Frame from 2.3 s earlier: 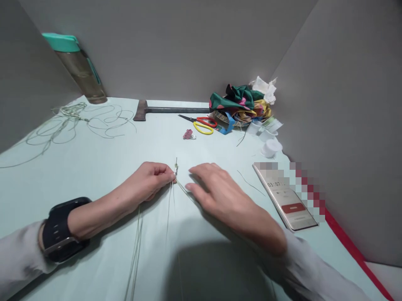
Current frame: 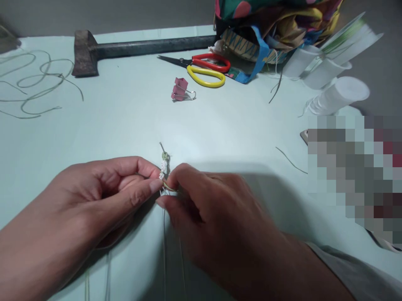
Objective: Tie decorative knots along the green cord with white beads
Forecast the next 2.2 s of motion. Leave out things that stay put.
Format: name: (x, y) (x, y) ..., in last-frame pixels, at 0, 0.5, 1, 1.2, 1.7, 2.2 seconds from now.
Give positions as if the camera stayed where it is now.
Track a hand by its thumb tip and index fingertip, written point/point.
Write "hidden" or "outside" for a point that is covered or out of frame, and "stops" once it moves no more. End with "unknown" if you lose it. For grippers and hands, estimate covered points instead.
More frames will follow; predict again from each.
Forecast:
green cord with white beads: (164, 177) (163, 185) (164, 191) (163, 182) stops
left hand: (152, 182)/(151, 191) (166, 183)/(157, 199) (179, 188)/(157, 200) (173, 190)/(158, 201) unknown
right hand: (172, 196)/(176, 206) (170, 190)/(174, 208) (184, 201)/(184, 222) (186, 195)/(193, 213) (199, 214)/(192, 218) (186, 203)/(191, 205)

